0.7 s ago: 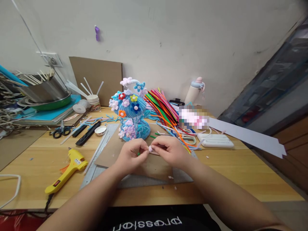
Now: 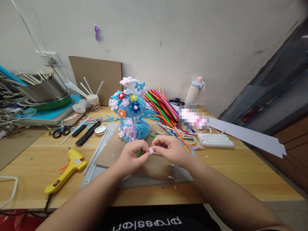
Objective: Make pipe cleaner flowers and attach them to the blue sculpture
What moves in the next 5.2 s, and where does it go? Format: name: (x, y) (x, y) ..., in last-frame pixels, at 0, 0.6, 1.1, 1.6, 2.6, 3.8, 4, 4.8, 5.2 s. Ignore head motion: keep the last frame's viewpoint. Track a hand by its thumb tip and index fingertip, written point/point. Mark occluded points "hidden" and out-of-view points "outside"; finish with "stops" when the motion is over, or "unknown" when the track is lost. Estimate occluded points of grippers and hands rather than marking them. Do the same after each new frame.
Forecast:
pale pink pipe cleaner: (152, 150) (148, 145) (155, 184) (150, 146) (158, 147) outside outside (102, 215) (130, 171)
left hand: (150, 152)/(148, 156) (148, 144)/(145, 147) (152, 150)/(147, 154) (151, 160)/(151, 165) (158, 187)/(171, 185) (152, 215)/(148, 219) (154, 203)/(150, 210) (146, 202)/(148, 212) (149, 208)/(146, 214)
right hand: (153, 148)/(153, 151) (150, 148)/(148, 153) (153, 153)/(146, 151) (153, 160)/(156, 168) (169, 187)/(167, 185) (163, 222)/(157, 227) (160, 208)/(156, 212) (149, 207)/(156, 203) (160, 220)/(152, 224)

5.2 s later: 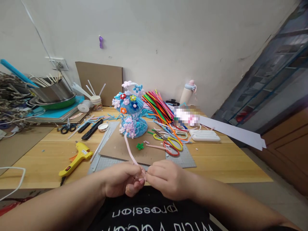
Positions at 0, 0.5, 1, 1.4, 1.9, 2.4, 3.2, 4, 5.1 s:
pale pink pipe cleaner: (130, 153) (147, 176) (112, 193) (125, 162) (176, 148) (178, 148) (164, 130) (167, 131) (180, 142)
red and yellow handled scissors: (168, 143) (168, 143) (168, 143) (168, 143) (168, 143) (168, 143) (191, 124) (196, 161) (173, 161)
left hand: (144, 178)/(142, 182) (140, 179)/(143, 183) (144, 175)/(139, 185) (153, 159)/(150, 155) (157, 152)/(156, 155) (155, 146)/(153, 147) (150, 138)/(147, 138) (152, 137)/(150, 136) (164, 143)/(163, 146)
right hand: (152, 183)/(146, 187) (146, 178)/(149, 179) (152, 184)/(147, 186) (153, 156)/(154, 158) (158, 152)/(157, 150) (161, 147)/(160, 142) (193, 121)/(183, 124) (200, 162)/(187, 166) (168, 158)/(168, 169)

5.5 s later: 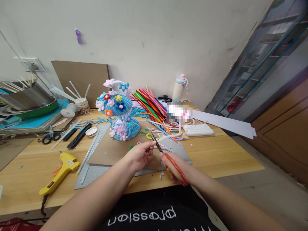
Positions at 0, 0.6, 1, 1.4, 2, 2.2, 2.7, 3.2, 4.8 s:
pale pink pipe cleaner: (171, 136) (153, 138) stops
small pink pipe cleaner bud: hidden (114, 162) (108, 178) (108, 178) hidden hidden hidden (127, 167) (126, 161)
red and yellow handled scissors: (166, 157) (176, 151) (171, 143) (170, 142) stops
left hand: (156, 142)/(155, 145) (115, 162)/(113, 164) (106, 178)/(107, 179) (106, 178)/(107, 179) (106, 179)/(108, 178) (106, 179)/(107, 178) (105, 179)/(107, 181) (128, 163)/(125, 164) (127, 163)/(126, 163)
right hand: (159, 154)/(162, 166) (167, 149)/(177, 156) (167, 146)/(175, 151) (168, 144)/(174, 147) (173, 139)/(174, 135) (176, 137)/(176, 136) (176, 137)/(174, 137) (125, 164)/(127, 164) (129, 163)/(130, 164)

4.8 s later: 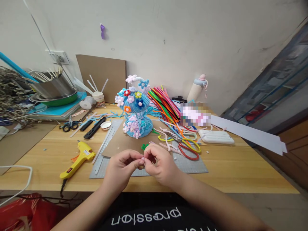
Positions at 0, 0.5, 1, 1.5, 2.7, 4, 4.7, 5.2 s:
small pink pipe cleaner bud: (143, 159) (153, 150) (151, 158) (150, 167) (151, 169) (150, 160) (150, 161) (173, 147)
yellow hot glue gun: (81, 158) (81, 156) (71, 161) hidden (116, 188) hidden (116, 187) (75, 154)
left hand: (144, 161)/(143, 161) (89, 158)/(78, 152) (84, 167)/(82, 164) unknown
right hand: (146, 161)/(147, 163) (153, 151)/(154, 154) (148, 158)/(152, 160) (148, 167)/(152, 167) (148, 168)/(153, 170) (148, 160)/(151, 162) (148, 161)/(152, 163) (172, 147)/(173, 150)

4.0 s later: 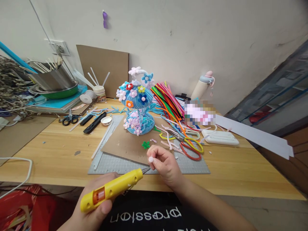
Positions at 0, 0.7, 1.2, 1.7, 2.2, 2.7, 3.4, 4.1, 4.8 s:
small pink pipe cleaner bud: (151, 159) (151, 160) (177, 147) (166, 146) (159, 146) (157, 145) (158, 145) (152, 145) (152, 148)
yellow hot glue gun: hidden (114, 186) (73, 149) (81, 152) stops
green pipe cleaner flower: (146, 145) (146, 145) (146, 145) (146, 145) (151, 145) (156, 141) (159, 142) (155, 143) (155, 147)
right hand: (149, 158)/(152, 161) (149, 160)/(153, 162) (175, 147)/(177, 150) (164, 144)/(167, 147) (157, 146)/(158, 148) (157, 146)/(159, 147) (159, 147)/(160, 148) (162, 143)/(161, 146) (158, 147)/(158, 153)

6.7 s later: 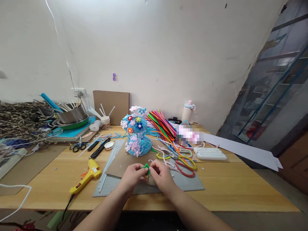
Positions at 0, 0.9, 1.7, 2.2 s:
green pipe cleaner flower: (147, 169) (154, 136) (153, 138) (155, 147)
left hand: (151, 168)/(147, 172) (124, 145)/(127, 146) (122, 141)/(125, 142) (121, 141)/(125, 144)
right hand: (151, 168)/(151, 172) (153, 134)/(151, 135) (153, 136)/(151, 136) (155, 150)/(156, 148)

